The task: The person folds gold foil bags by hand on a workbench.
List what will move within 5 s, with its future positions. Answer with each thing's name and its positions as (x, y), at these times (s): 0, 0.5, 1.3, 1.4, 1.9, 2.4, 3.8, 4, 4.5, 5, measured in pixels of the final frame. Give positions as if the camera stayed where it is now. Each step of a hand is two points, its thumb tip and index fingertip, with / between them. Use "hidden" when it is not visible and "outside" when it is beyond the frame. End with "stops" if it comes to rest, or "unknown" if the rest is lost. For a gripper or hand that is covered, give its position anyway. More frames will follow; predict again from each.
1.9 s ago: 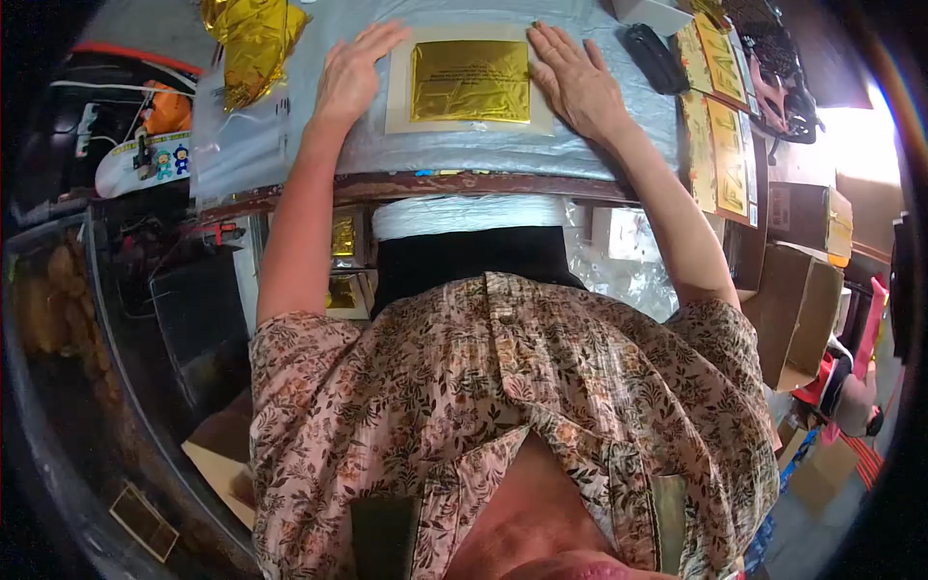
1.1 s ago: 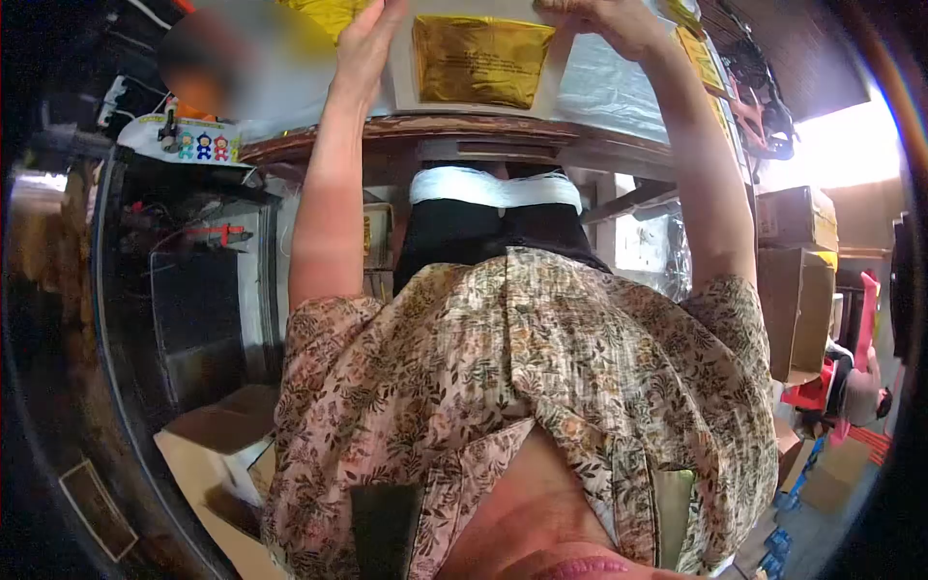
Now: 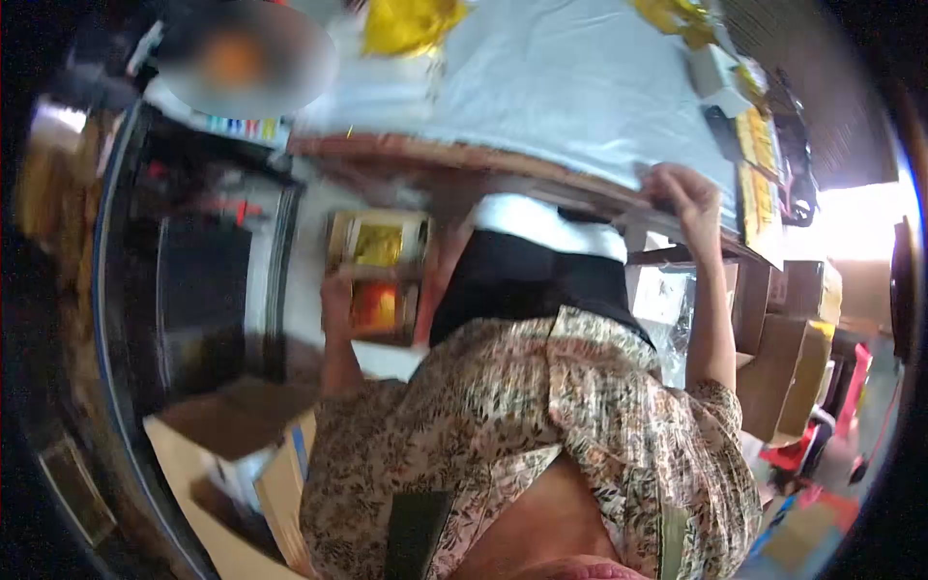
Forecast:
gold foil letter A balloon: hidden outside outside outside outside outside outside outside outside (697, 38)
left hand: (347, 266)/(345, 265) (295, 128)/(277, 113) (644, 18)/(643, 19) (646, 16)/(645, 16) outside outside outside unknown
right hand: (662, 176)/(654, 170) (657, 150)/(651, 154) (624, 75)/(622, 77) (622, 78)/(620, 78) (641, 30)/(638, 26) outside outside outside unknown

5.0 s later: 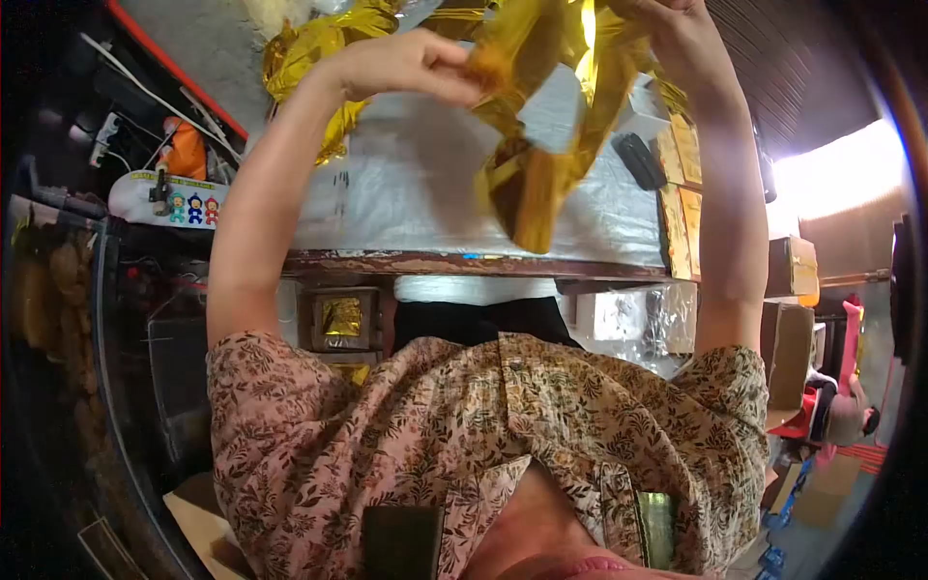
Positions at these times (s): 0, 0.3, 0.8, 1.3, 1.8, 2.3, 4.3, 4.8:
gold foil letter A balloon: (558, 109) (511, 135) (489, 154) (484, 150) (462, 148) (462, 128) stops
gold foil balloon with rounded end: (307, 65) (307, 65) (307, 65) (307, 65) (307, 65) (279, 123) (281, 91) (347, 79)
left hand: (469, 91)/(459, 86) (401, 78)/(395, 74) (471, 158)/(442, 114) (448, 146)/(428, 116) (309, 142)/(307, 133) (306, 117)/(305, 118) (284, 100)/(278, 97) unknown
right hand: outside (597, 57)/(593, 62) (568, 121)/(584, 101) (528, 161)/(532, 126) (488, 190)/(484, 149) (335, 114)/(313, 86) (316, 102)/(339, 103) unknown

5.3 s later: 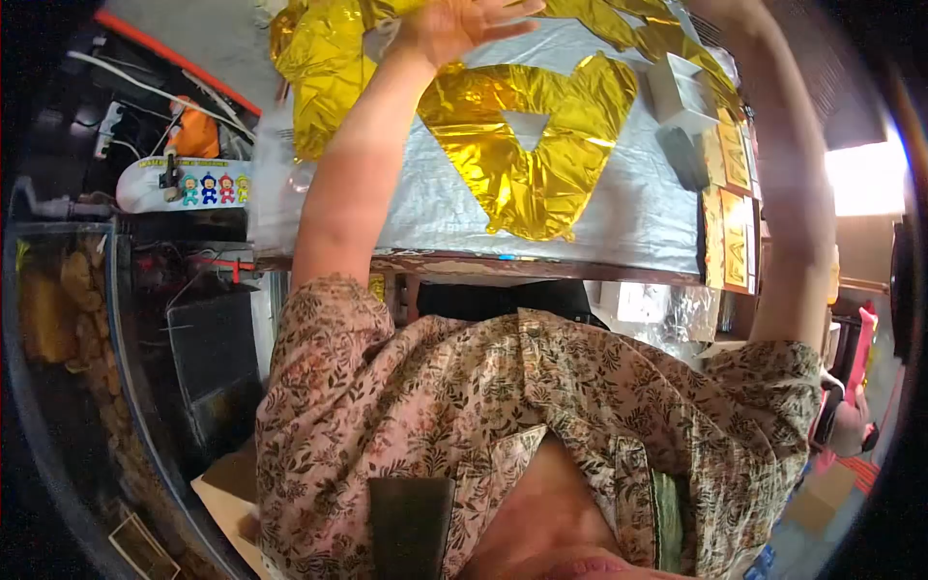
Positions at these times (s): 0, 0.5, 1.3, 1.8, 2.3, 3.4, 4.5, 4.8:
gold foil balloon with rounded end: (465, 77) (547, 87) (532, 97) (532, 107) (532, 116) (537, 161) (547, 130) (548, 131)

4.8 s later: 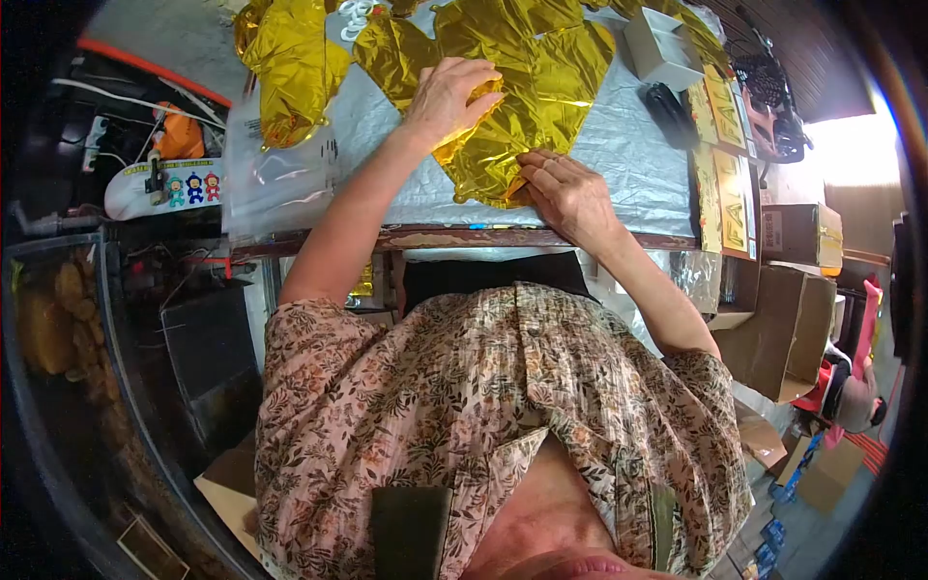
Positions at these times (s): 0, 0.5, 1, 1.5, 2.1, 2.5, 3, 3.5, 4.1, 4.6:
gold foil balloon with rounded end: (512, 90) (513, 90) (513, 87) (511, 113) (510, 123) (508, 126) (513, 98) (506, 91) (509, 89) hidden
right hand: (532, 186)/(527, 170) (533, 188)/(530, 170) (529, 191)/(529, 172) (537, 186)/(532, 168) (576, 176)/(542, 159) (573, 185)/(542, 169) (577, 110)/(573, 74) (568, 95)/(570, 63) (569, 95)/(570, 64) unknown

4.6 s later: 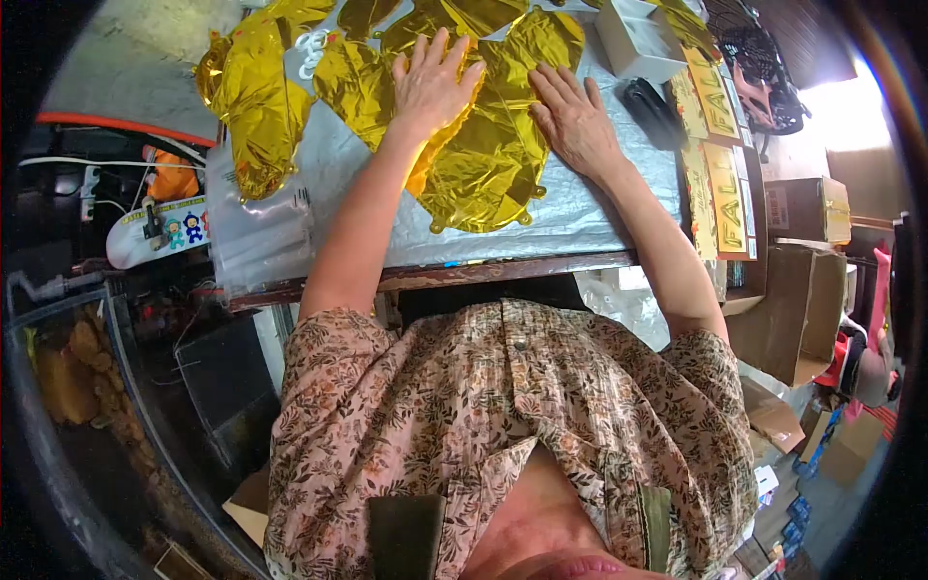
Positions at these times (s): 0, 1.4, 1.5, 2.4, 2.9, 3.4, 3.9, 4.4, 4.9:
gold foil balloon with rounded end: hidden (489, 111) (482, 110) (476, 108) (470, 112) (472, 132) (475, 127) (474, 156) (481, 165)

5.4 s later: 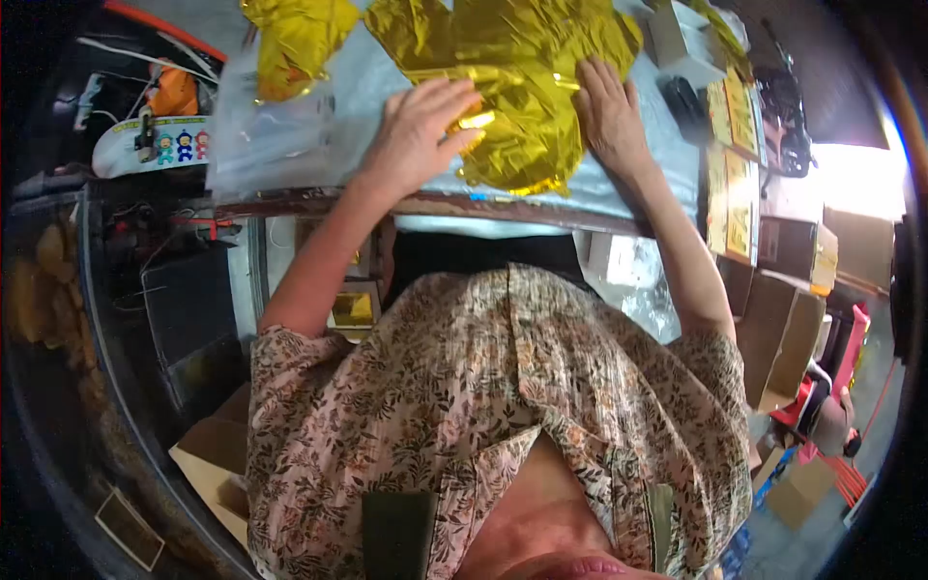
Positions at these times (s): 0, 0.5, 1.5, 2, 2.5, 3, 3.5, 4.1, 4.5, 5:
gold foil balloon with rounded end: (525, 75) (526, 71) (538, 73) (536, 72) (534, 74) (532, 100) (531, 108) (535, 109) (537, 105) (538, 75)
left hand: (475, 133)/(474, 95) (477, 136)/(474, 98) (515, 101)/(519, 63) (516, 103)/(518, 66) (516, 104)/(519, 67) (514, 103)/(517, 67) (517, 104)/(520, 66) (525, 107)/(532, 65) (524, 106)/(525, 68) (523, 107)/(524, 68)

